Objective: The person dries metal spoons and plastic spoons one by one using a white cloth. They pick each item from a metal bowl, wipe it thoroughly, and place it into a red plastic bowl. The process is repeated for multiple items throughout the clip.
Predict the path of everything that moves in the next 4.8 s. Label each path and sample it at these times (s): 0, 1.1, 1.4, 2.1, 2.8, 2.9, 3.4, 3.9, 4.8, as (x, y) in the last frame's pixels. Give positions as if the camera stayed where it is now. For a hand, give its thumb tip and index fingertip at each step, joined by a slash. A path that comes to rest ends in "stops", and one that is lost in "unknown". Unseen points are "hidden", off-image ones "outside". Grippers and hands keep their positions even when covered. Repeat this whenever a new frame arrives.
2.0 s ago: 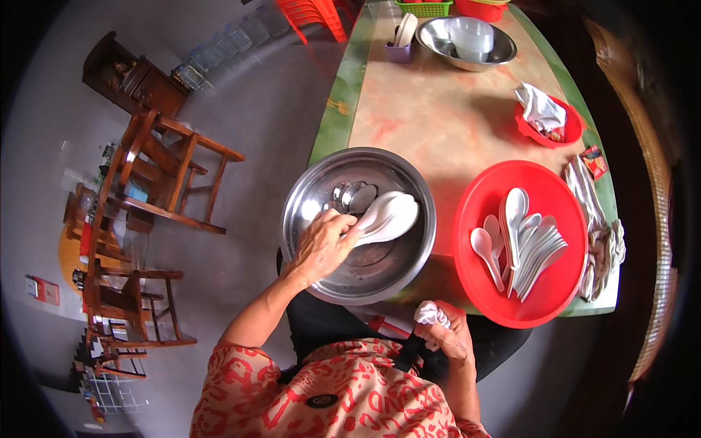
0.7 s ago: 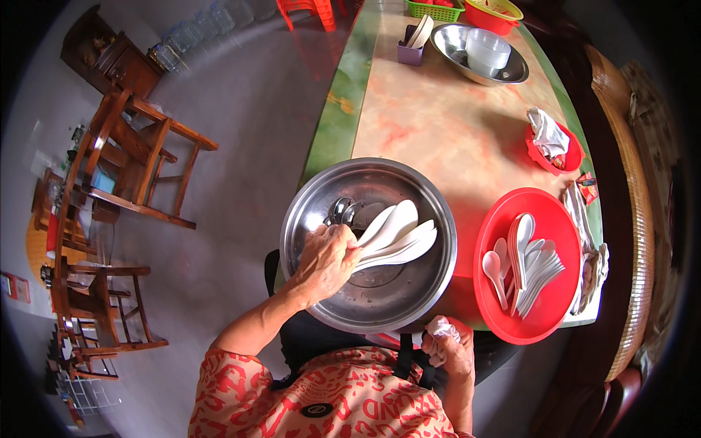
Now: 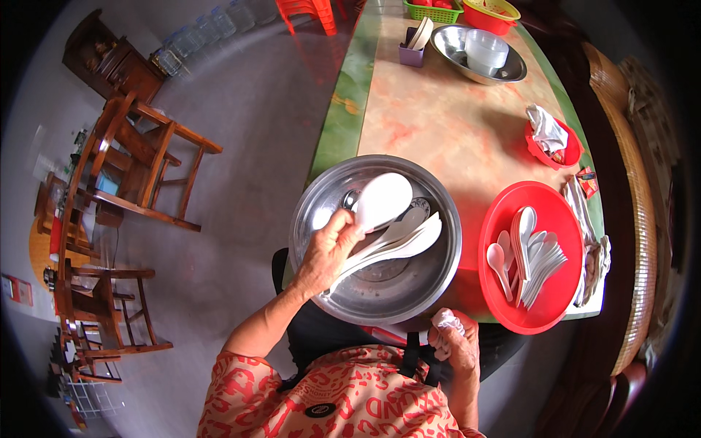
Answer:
white cloth: (446, 322) (450, 220) (431, 234) (419, 246) (422, 243) (409, 249) (368, 314) (376, 279) (437, 230)
large white plastic rice paddle: (372, 212) (409, 260) (403, 260) (406, 255) (405, 257) (406, 245) (382, 225) (384, 218) (393, 265)
left hand: (363, 227)/(360, 231) (399, 276)/(413, 269) (397, 270)/(411, 263) (396, 273)/(411, 264) (390, 266)/(411, 261) (390, 251)/(401, 237) (363, 220)/(380, 225) (367, 225)/(385, 227) (375, 246)/(406, 275)
right hand: (445, 325)/(437, 325) (445, 230)/(451, 212) (432, 250)/(440, 223) (426, 263)/(429, 238) (420, 263)/(430, 236) (411, 271)/(416, 245) (371, 323)/(370, 305) (383, 292)/(381, 271) (417, 237)/(426, 216)

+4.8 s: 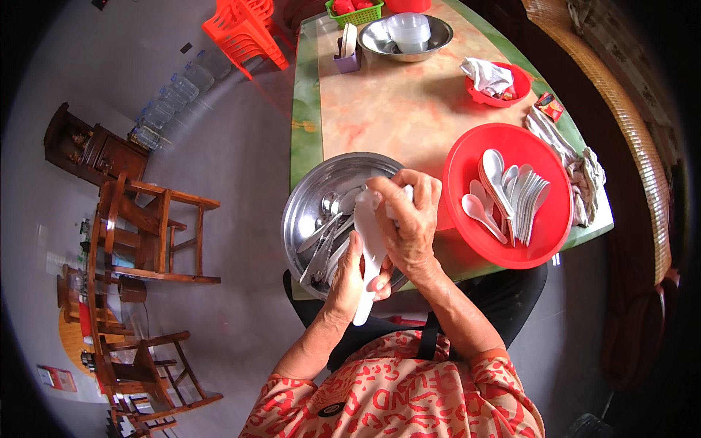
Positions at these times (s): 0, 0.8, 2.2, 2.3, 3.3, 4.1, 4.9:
white cloth: (392, 197) (371, 231) (370, 200) (367, 202) (378, 290) (388, 263) (399, 239)
large white plastic rice paddle: (370, 243) (363, 228) (363, 244) (363, 243) (327, 228) (348, 209) (375, 235)
left hand: (347, 230)/(386, 249) (338, 225)/(372, 233) (351, 227)/(378, 239) (348, 225)/(377, 233) (322, 222)/(336, 208) (363, 241)/(375, 236) (380, 271)/(389, 267)
right hand: (379, 211)/(374, 188) (378, 250)/(375, 220) (380, 222)/(368, 196) (380, 222)/(368, 197) (377, 301)/(377, 285) (385, 275)/(393, 256) (384, 242)/(399, 235)

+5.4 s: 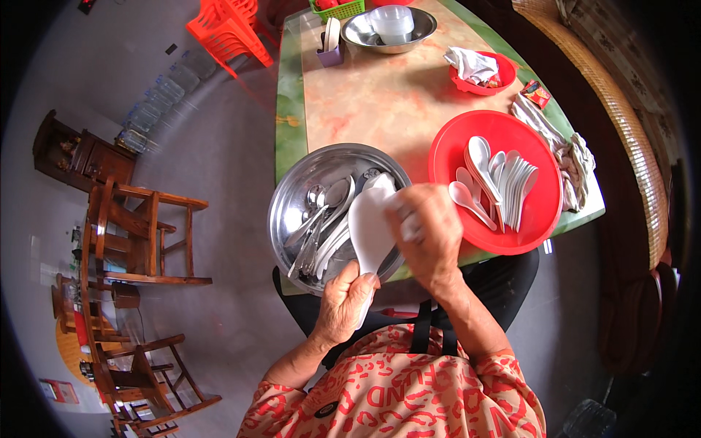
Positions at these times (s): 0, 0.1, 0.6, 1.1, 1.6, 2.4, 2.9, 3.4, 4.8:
white cloth: (403, 217) (365, 243) (386, 201) (374, 228) (352, 265) (347, 254) (359, 251) (376, 276) (427, 290)
large white plastic rice paddle: (369, 243) (368, 250) (373, 243) (371, 224) (342, 193) (323, 189) (345, 189) (339, 188) (458, 162)
left hand: (370, 272)/(376, 278) (372, 273)/(377, 277) (372, 274)/(375, 283) (373, 257)/(378, 265) (319, 220)/(356, 206) (324, 213)/(341, 188) (337, 225)/(357, 227) (335, 215)/(347, 212) (467, 196)/(452, 204)
right hand: (388, 215)/(398, 199) (374, 240)/(368, 224) (392, 213)/(389, 189) (388, 238)/(379, 214) (362, 272)/(351, 251) (345, 262)/(344, 242) (359, 259)/(366, 243) (372, 282)/(376, 259) (425, 298)/(422, 290)

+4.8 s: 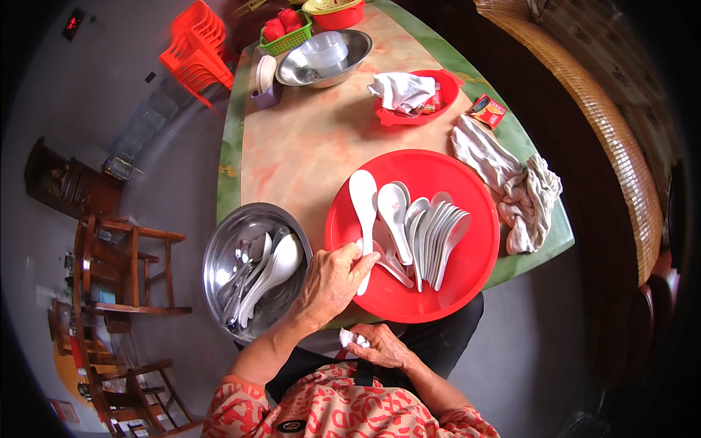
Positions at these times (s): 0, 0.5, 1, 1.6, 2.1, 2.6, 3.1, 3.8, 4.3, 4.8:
white cloth: (353, 338) (356, 338) (361, 334) (349, 336) (348, 342) (321, 320) (260, 276) (256, 271) (260, 273) (288, 270)
large white plastic rice paddle: (365, 217) (384, 230) stops
white plastic soup spoon: (261, 261) (261, 261) (261, 261) (276, 250) (270, 244) (249, 257) (269, 267) (262, 278) (267, 280) (274, 282)
left hand: (372, 256)/(357, 264) (320, 250)/(313, 248) (247, 284)/(243, 283) (268, 271)/(264, 269) (265, 261)/(262, 262) (244, 281)/(245, 275) (260, 302)/(270, 286) (258, 311)/(267, 296) (262, 313)/(272, 294) (261, 310)/(275, 294)
right hand: (349, 347)/(349, 337) (351, 347)/(352, 338) (356, 343)/(359, 339) (343, 348)/(349, 342) (343, 354)/(350, 347) (313, 326)/(307, 305) (260, 279)/(250, 268) (258, 298)/(237, 285) (260, 281)/(266, 245) (277, 275)/(285, 260)

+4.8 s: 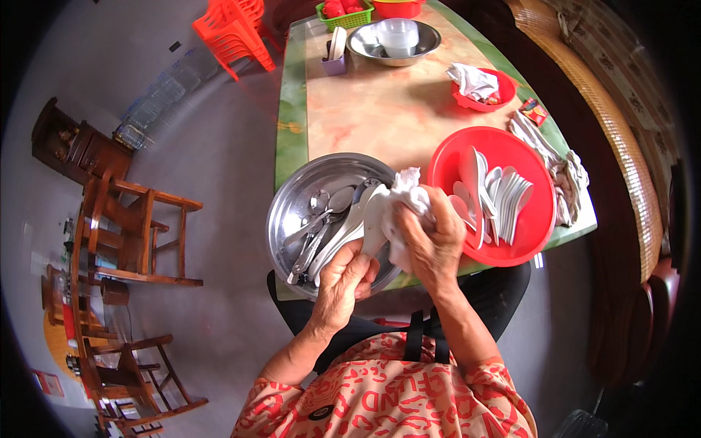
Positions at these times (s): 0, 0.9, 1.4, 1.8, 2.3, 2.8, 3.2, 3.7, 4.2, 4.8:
white cloth: (407, 208) (386, 218) (363, 240) (382, 211) (358, 244) (349, 234) (347, 228) (355, 247) (340, 244) (349, 250)
white plastic soup spoon: (375, 227) (373, 230) (350, 208) (342, 224) (355, 235) (351, 232) (347, 232) (349, 231) (339, 229) (343, 232)
left hand: (362, 255)/(372, 240) (358, 264)/(366, 247) (337, 238)/(347, 222) (328, 233)/(352, 246) (340, 242)/(359, 246) (332, 240)/(354, 233) (325, 238)/(351, 235) (330, 238)/(353, 235) (317, 235)/(343, 223) (320, 231)/(353, 221)
right hand: (395, 213)/(406, 197) (385, 222)/(386, 195) (359, 246)/(368, 218) (372, 228)/(385, 199) (365, 254)/(357, 231) (353, 249)/(346, 228) (356, 247)/(349, 221) (362, 263)/(356, 237) (350, 259)/(336, 236) (357, 259)/(345, 237)

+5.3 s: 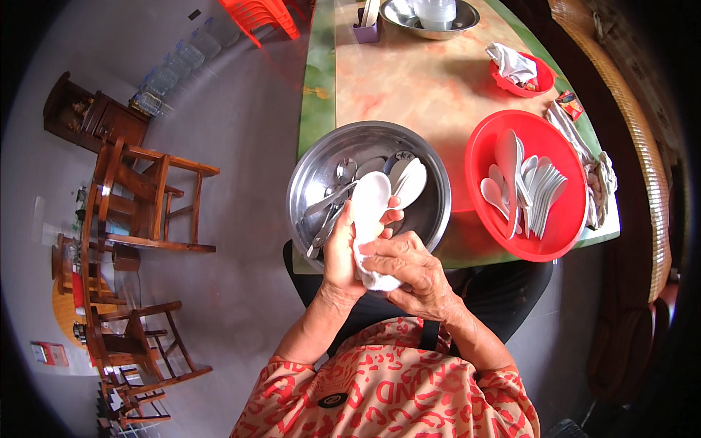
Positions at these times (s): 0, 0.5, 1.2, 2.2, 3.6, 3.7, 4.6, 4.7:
white cloth: (377, 269) (387, 229) (380, 208) (376, 269) (392, 211) (392, 211) (389, 213) (394, 221)
white plastic soup spoon: (369, 208) (380, 215) (375, 222) (363, 204) (371, 209) (370, 209) (363, 203) (362, 201)
left hand: (344, 201)/(385, 192) (359, 211)/(390, 199) (357, 211)/(384, 199) (343, 201)/(370, 190) (377, 223)/(374, 189) (376, 222)/(372, 187) (368, 203)/(371, 181) (361, 201)/(362, 184)
right hand: (387, 283)/(369, 261) (398, 237)/(390, 217) (381, 224)/(378, 202) (382, 277)/(369, 254) (392, 225)/(392, 190) (391, 225)/(391, 190) (381, 230)/(390, 211) (383, 240)/(392, 227)

